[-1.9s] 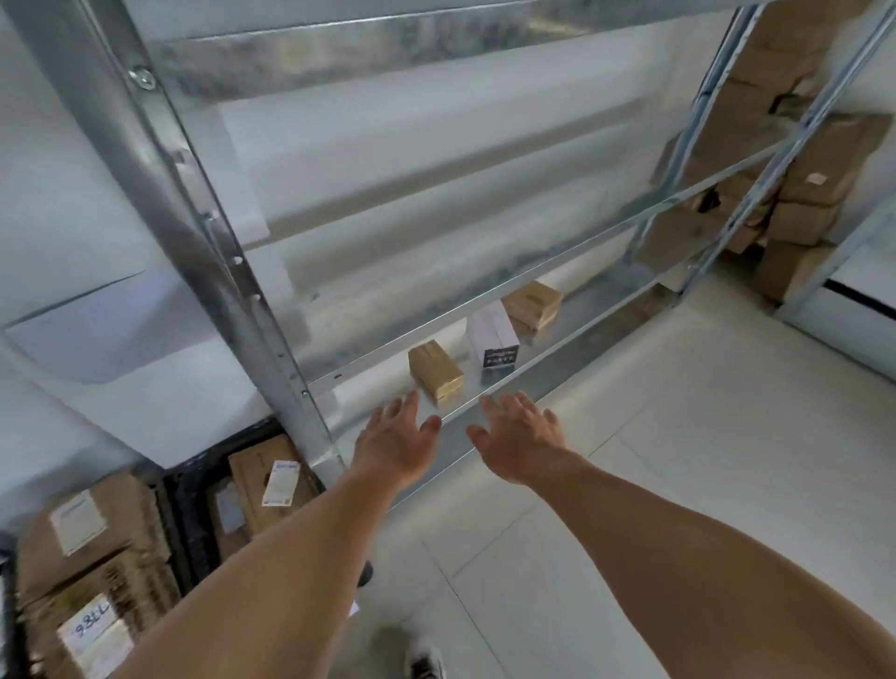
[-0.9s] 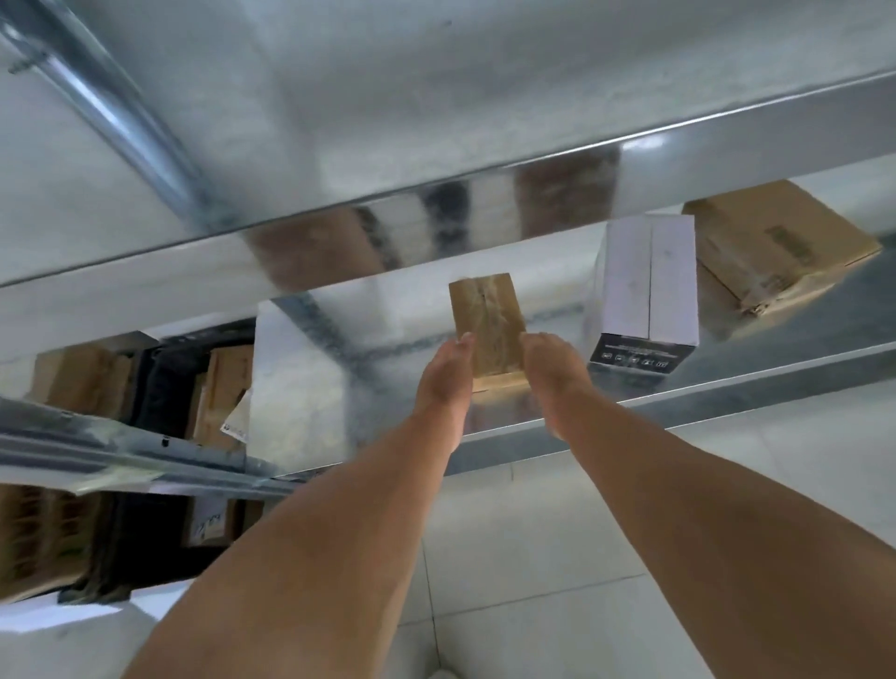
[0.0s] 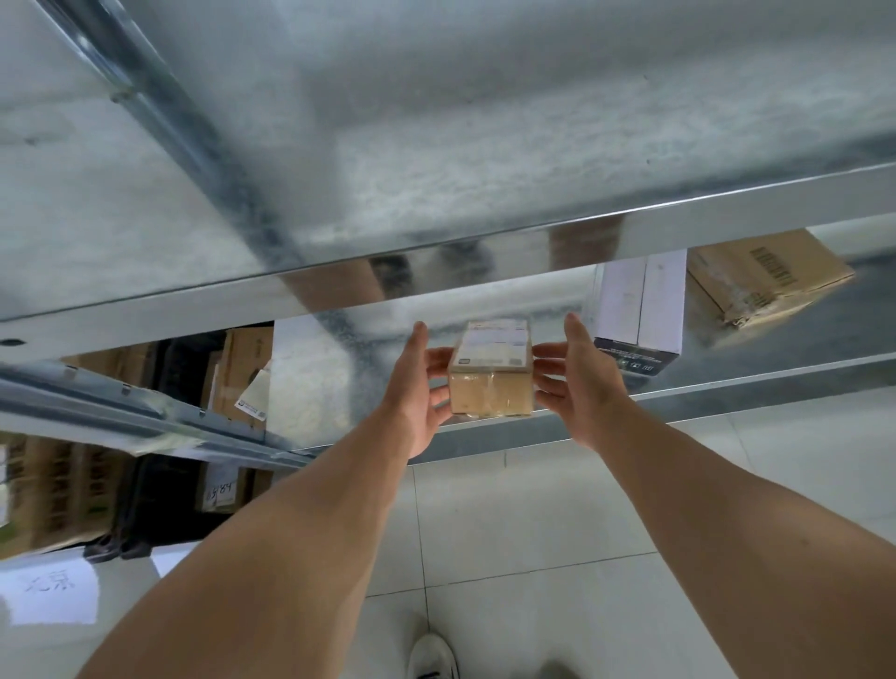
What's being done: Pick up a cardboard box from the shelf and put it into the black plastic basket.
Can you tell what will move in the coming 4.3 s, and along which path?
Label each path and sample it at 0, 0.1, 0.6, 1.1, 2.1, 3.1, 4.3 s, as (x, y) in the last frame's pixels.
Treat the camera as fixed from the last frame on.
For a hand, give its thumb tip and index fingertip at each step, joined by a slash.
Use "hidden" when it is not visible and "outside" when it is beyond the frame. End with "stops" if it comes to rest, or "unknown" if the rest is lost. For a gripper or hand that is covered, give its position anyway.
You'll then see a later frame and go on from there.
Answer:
small narrow brown cardboard box: (490, 368) (489, 367) (464, 372) (326, 491) outside outside (74, 480)
left hand: (427, 325)/(468, 357) (423, 329)/(462, 362) (398, 352)/(438, 374) (212, 494)/(278, 504) outside outside (25, 473)/(60, 474)
right hand: (562, 318)/(527, 360) (560, 319)/(523, 360) (540, 340)/(496, 369) (384, 452)/(350, 495) outside outside (71, 463)/(76, 481)

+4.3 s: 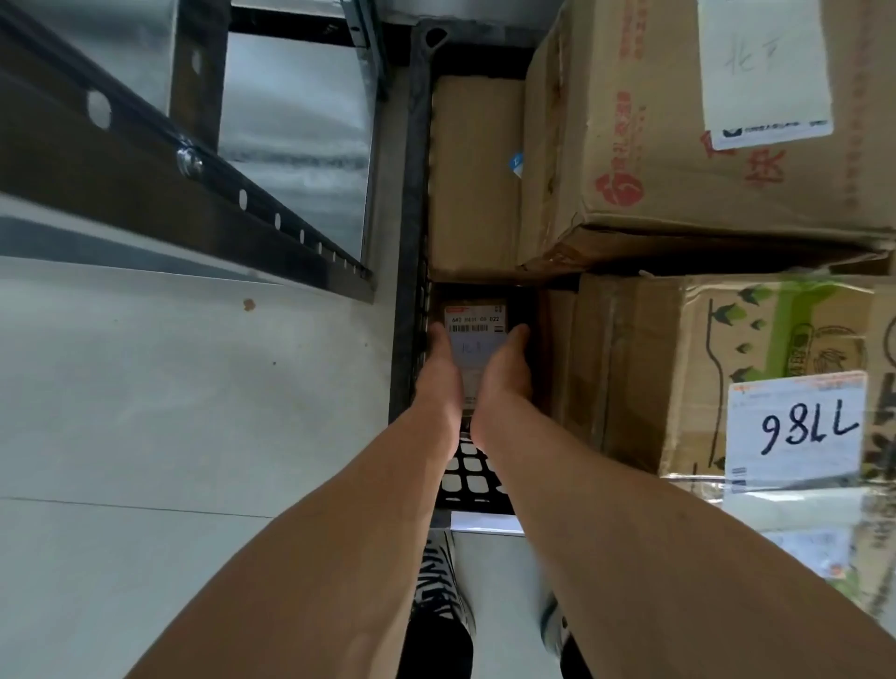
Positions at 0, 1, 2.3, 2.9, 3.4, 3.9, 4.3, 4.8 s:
small narrow brown cardboard box: (476, 343) (472, 372) (472, 372) hidden hidden hidden hidden hidden
left hand: (436, 326)/(477, 335) (488, 319)/(512, 367) unknown
right hand: (516, 325)/(480, 346) (580, 333)/(543, 384) unknown

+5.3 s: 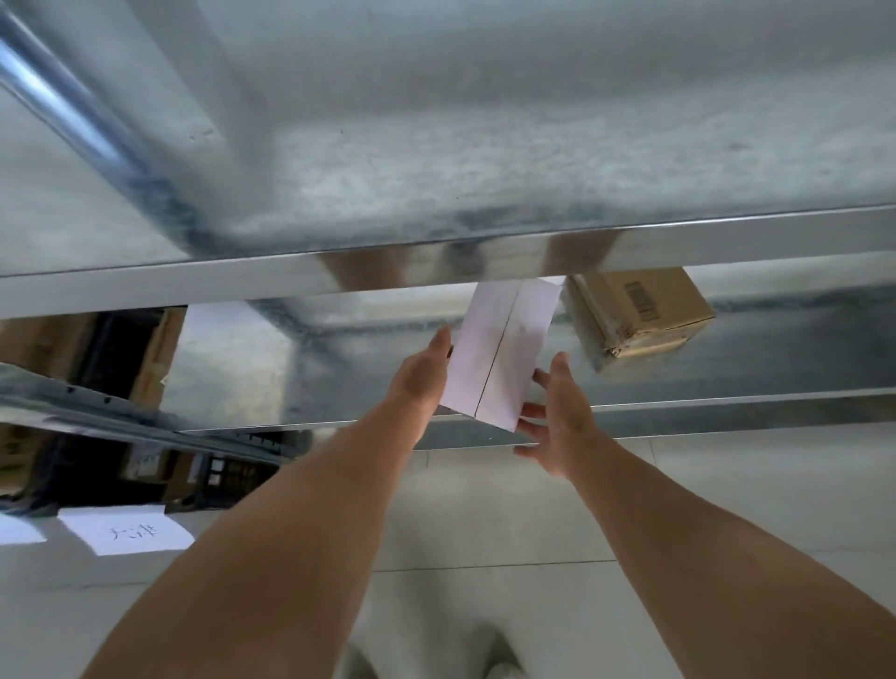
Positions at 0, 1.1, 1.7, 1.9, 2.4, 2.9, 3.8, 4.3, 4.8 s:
white box with black end: (500, 350) (435, 374) (359, 387) (311, 417) (89, 539) outside outside outside outside
left hand: (452, 322)/(471, 362) (344, 351)/(376, 375) (235, 388)/(289, 407) (170, 429)/(235, 443) outside outside outside outside outside
right hand: (562, 355)/(520, 369) (501, 337)/(460, 382) (415, 367)/(373, 411) (356, 397)/(327, 438) (68, 526)/(29, 556) outside outside outside outside

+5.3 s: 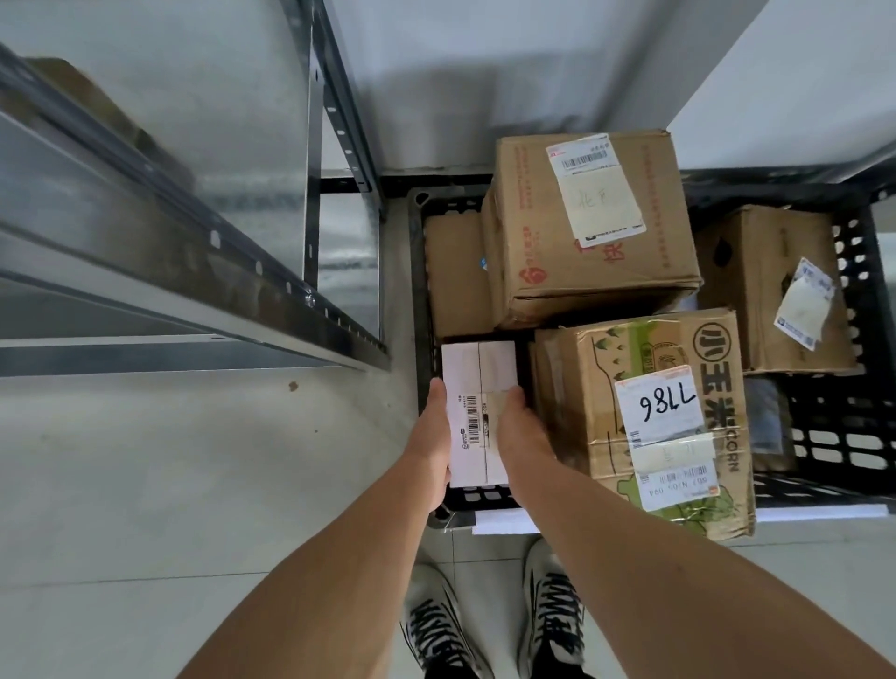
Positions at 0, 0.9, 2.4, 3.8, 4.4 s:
right hand: (519, 388)/(500, 418) (494, 369)/(485, 394) unknown

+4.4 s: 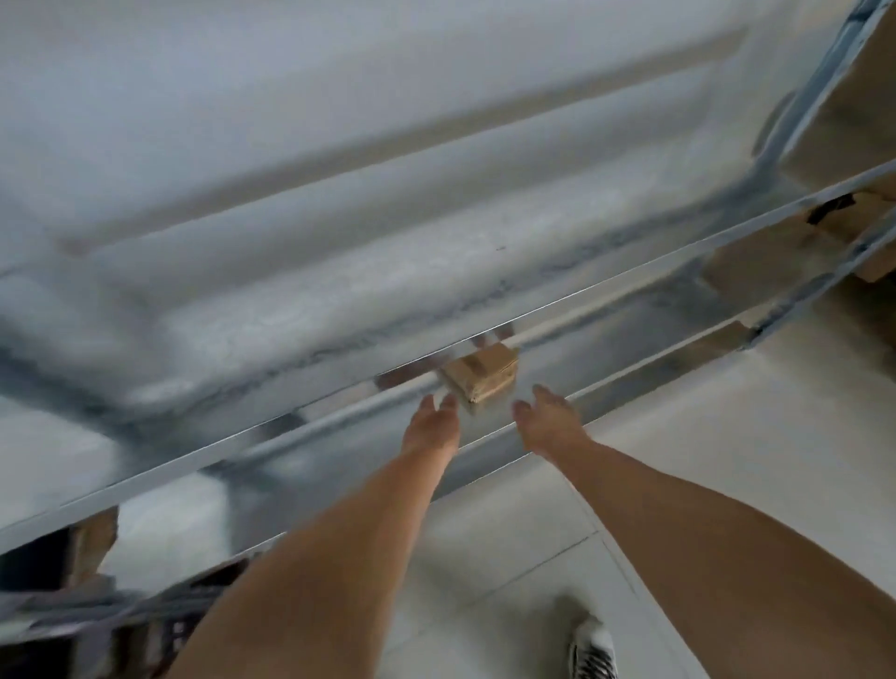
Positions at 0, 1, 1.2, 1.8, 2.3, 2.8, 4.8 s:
wider brown cardboard box with shipping label: (480, 371) (462, 405) (451, 422) (454, 479) (369, 507) outside outside
left hand: (448, 391)/(432, 390) (431, 395)/(455, 400) (408, 423)/(443, 421) (377, 507)/(420, 495) (234, 617)/(310, 573) outside unknown
right hand: (521, 401)/(532, 398) (513, 353)/(497, 386) (517, 372)/(500, 407) (535, 445)/(497, 479) (448, 454)/(405, 506) outside outside

